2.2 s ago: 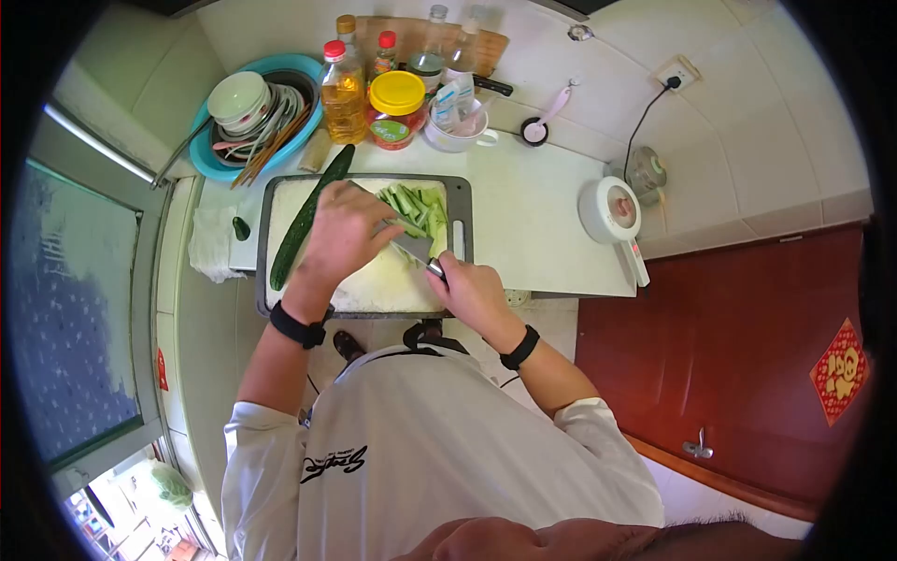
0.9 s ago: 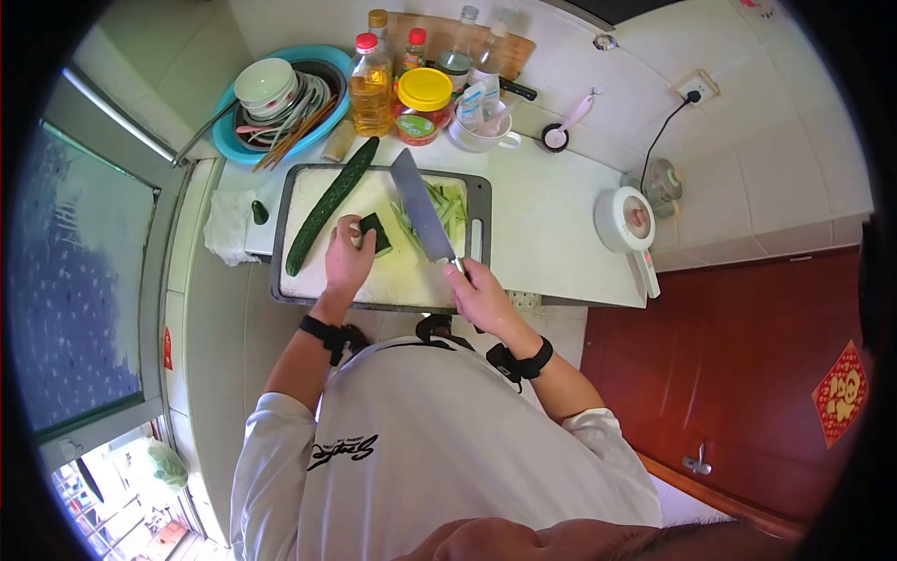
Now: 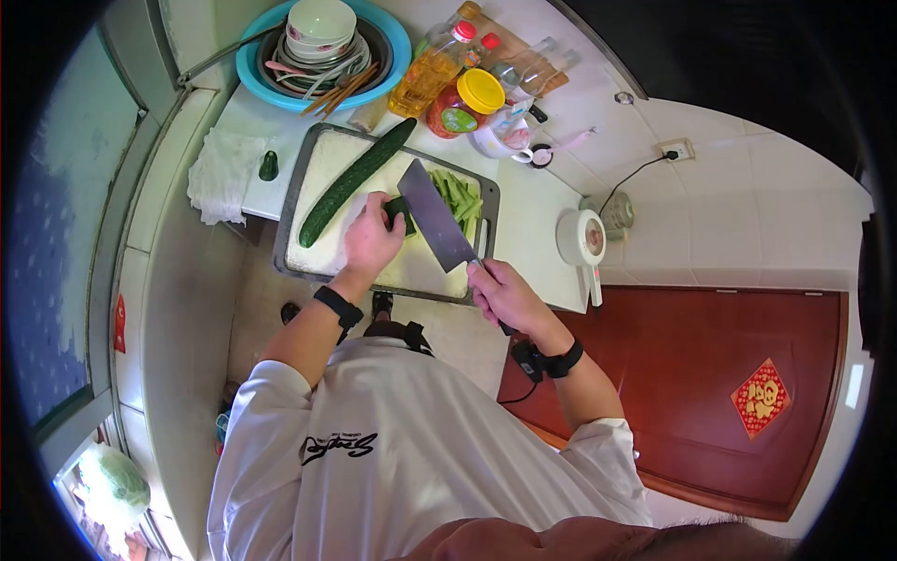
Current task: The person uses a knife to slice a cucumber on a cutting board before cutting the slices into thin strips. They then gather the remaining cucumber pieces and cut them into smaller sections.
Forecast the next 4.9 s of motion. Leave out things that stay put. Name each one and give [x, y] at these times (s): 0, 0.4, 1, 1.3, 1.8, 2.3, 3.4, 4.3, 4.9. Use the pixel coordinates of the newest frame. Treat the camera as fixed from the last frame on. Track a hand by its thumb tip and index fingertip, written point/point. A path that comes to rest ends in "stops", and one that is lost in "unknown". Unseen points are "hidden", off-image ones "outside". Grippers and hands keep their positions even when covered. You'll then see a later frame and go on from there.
kitchen cleaver: [439, 219] [438, 220] [437, 214] [432, 212] [410, 210] [417, 206] [438, 234] [428, 222] [428, 214]
right hand: [471, 264]/[476, 288] [474, 258]/[481, 286] [477, 243]/[486, 269] [470, 244]/[482, 271] [430, 261]/[436, 280] [430, 256]/[430, 273] [458, 280]/[461, 281] [442, 265]/[444, 272] [444, 261]/[443, 270]

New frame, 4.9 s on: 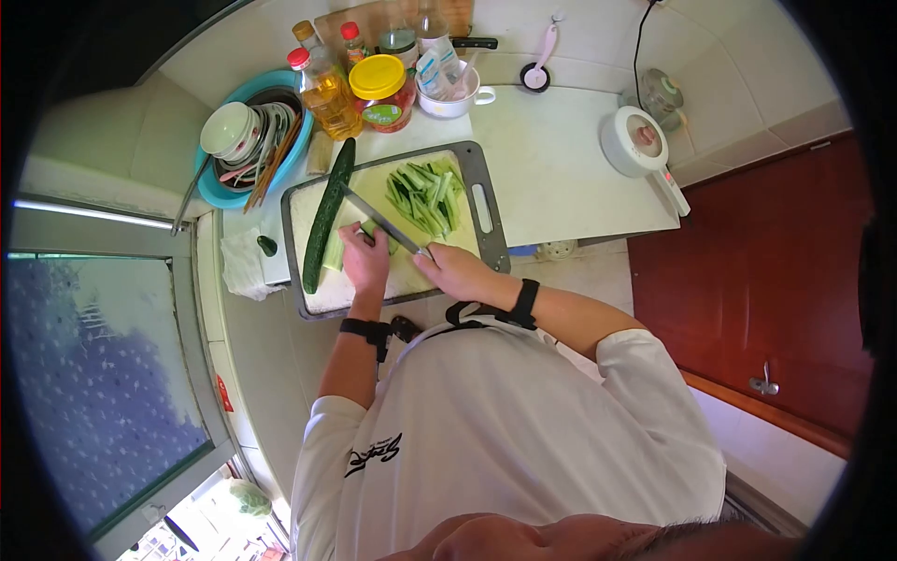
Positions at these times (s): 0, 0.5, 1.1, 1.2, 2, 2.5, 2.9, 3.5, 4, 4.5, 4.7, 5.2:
kitchen cleaver: [384, 223] [387, 227] [397, 211] [400, 210] [386, 217] [384, 217] [384, 216] [383, 218] [386, 223] [403, 214] [410, 225] [404, 218]
short cucumber section: [371, 233] [372, 234] [378, 232] [377, 231] [383, 229] [383, 229] [388, 232] [388, 233] [391, 236] [392, 227] stops
left hand: [377, 229]/[357, 225] [377, 229]/[357, 225] [374, 228]/[355, 223] [376, 228]/[358, 224] [386, 227]/[380, 241] [385, 227]/[380, 241] [385, 225]/[380, 237] [382, 225]/[378, 234] [380, 225]/[377, 233] [395, 225]/[394, 249] stops
right hand: [417, 259]/[433, 264] [420, 263]/[436, 270] [425, 245]/[441, 252] [428, 245]/[445, 251] [419, 256]/[435, 261] [417, 256]/[433, 263] [417, 256]/[432, 263] [415, 256]/[430, 261] [417, 260]/[434, 268] [436, 255]/[448, 262] [443, 265]/[456, 274] [434, 259]/[446, 275]

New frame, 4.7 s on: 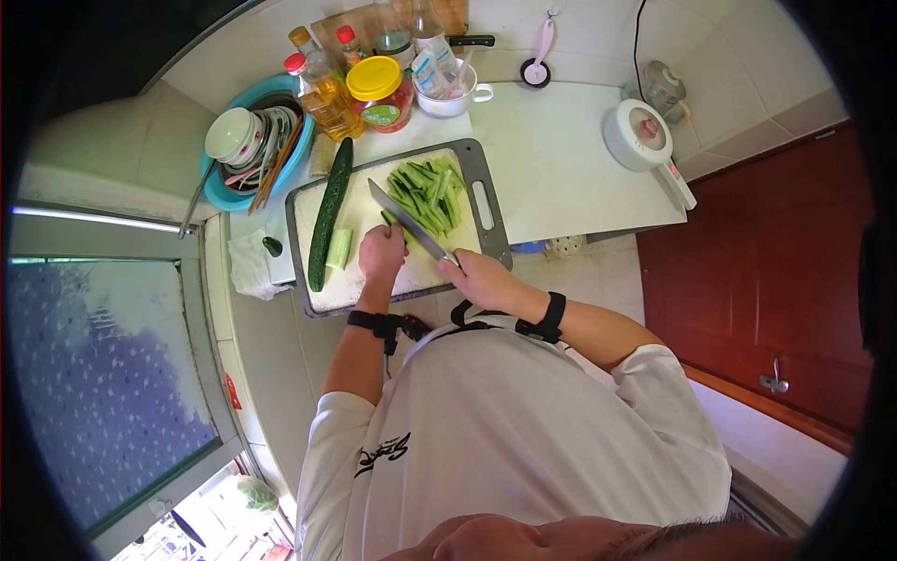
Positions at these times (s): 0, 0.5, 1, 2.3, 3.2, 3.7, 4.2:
kitchen cleaver: [409, 223] [404, 216] [399, 211] [384, 224] [385, 230] [382, 226] [392, 237]
right hand: [442, 262]/[457, 271] [434, 256]/[447, 272] [428, 249]/[442, 263] [414, 259]/[430, 263] [421, 269]/[439, 271] [412, 257]/[431, 263] [429, 275]/[447, 278]

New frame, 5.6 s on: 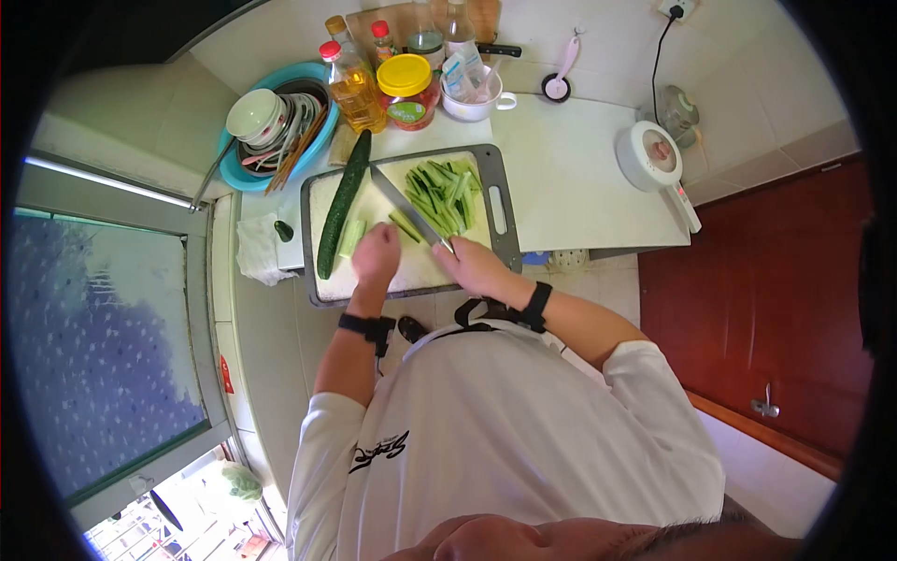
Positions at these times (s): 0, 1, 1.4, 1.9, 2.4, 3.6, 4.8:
kitchen cleaver: [408, 209] [410, 220] [412, 231] [411, 229] [412, 229] [400, 207] [396, 221]
pale cucumber half-section: [352, 238] [396, 227] stops
left hand: [390, 230]/[390, 238] [400, 229]/[377, 223] [399, 226]/[379, 222] [399, 225]/[379, 222] [400, 225]/[380, 221] [401, 230]/[393, 239] [394, 231]/[392, 241]
right hand: [435, 250]/[450, 260] [443, 262]/[458, 264] [445, 271]/[461, 274] [442, 271]/[460, 277] [443, 272]/[461, 279] [425, 241]/[443, 255] [422, 258]/[442, 267]

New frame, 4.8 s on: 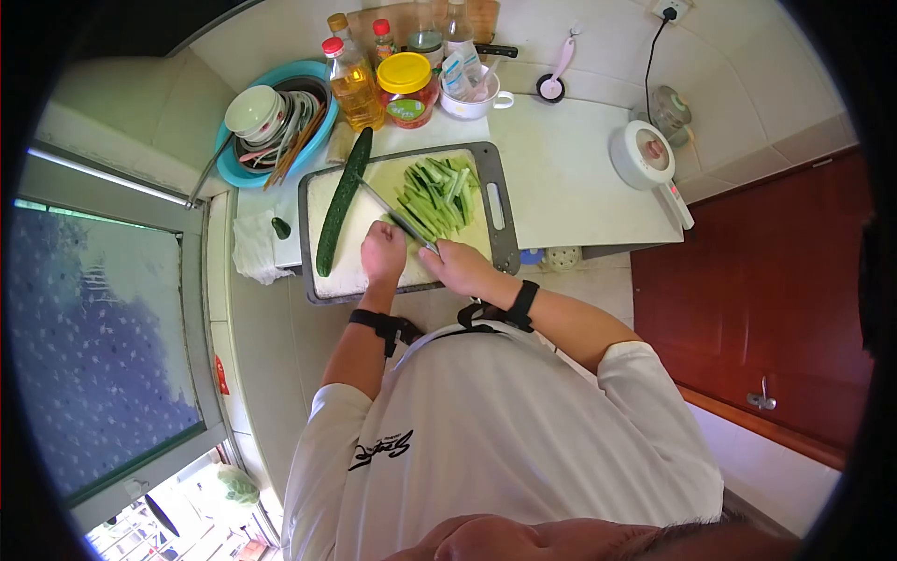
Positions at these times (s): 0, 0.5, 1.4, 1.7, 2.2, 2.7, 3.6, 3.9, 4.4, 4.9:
kitchen cleaver: [395, 216] [395, 215] [399, 231] [404, 210] [399, 228] [410, 220] [407, 212] [405, 215] [413, 234] [402, 225]
right hand: [422, 253]/[441, 262] [420, 253]/[439, 263] [429, 269]/[450, 276] [432, 245]/[450, 259] [430, 267]/[451, 277] [437, 258]/[455, 266] [434, 249]/[451, 266] [434, 253]/[451, 269] [446, 276]/[463, 285] [431, 262]/[450, 272]

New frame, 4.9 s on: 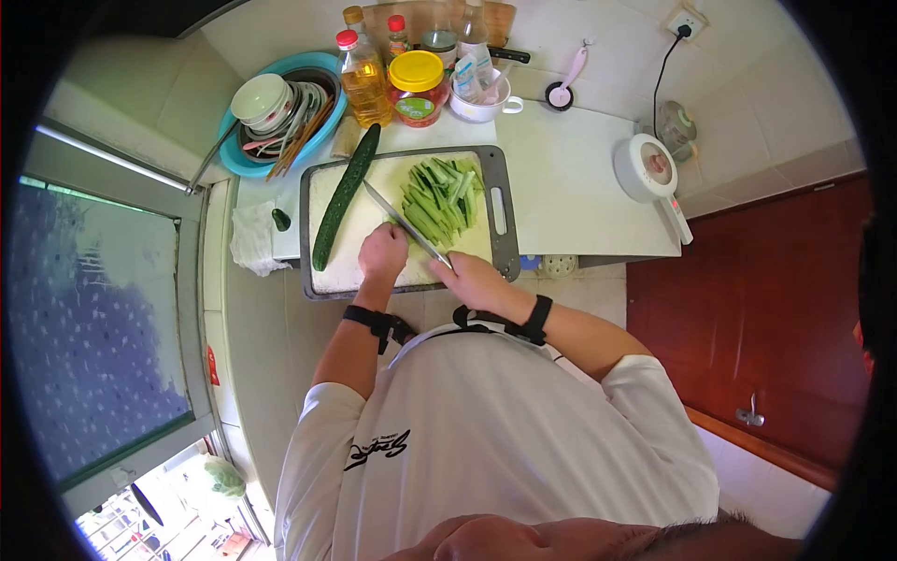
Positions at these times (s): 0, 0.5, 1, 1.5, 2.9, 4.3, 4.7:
kitchen cleaver: [405, 224] [397, 217] [395, 209] [423, 238] [404, 210] [365, 225] [401, 188]
long whole cucumber: [342, 196] [342, 196] [342, 196] [342, 196] [342, 196] [320, 263] [328, 216]
left hand: [397, 229]/[396, 239] [395, 227]/[396, 238] [395, 229]/[396, 240] [394, 228]/[395, 241] [381, 222]/[377, 230] [307, 303]/[301, 277] [339, 242]/[319, 221]
right hand: [433, 263]/[450, 274] [423, 256]/[440, 268] [421, 245]/[438, 264] [457, 279]/[473, 297] [430, 250]/[443, 265] [392, 261]/[418, 266] [425, 235]/[437, 256]

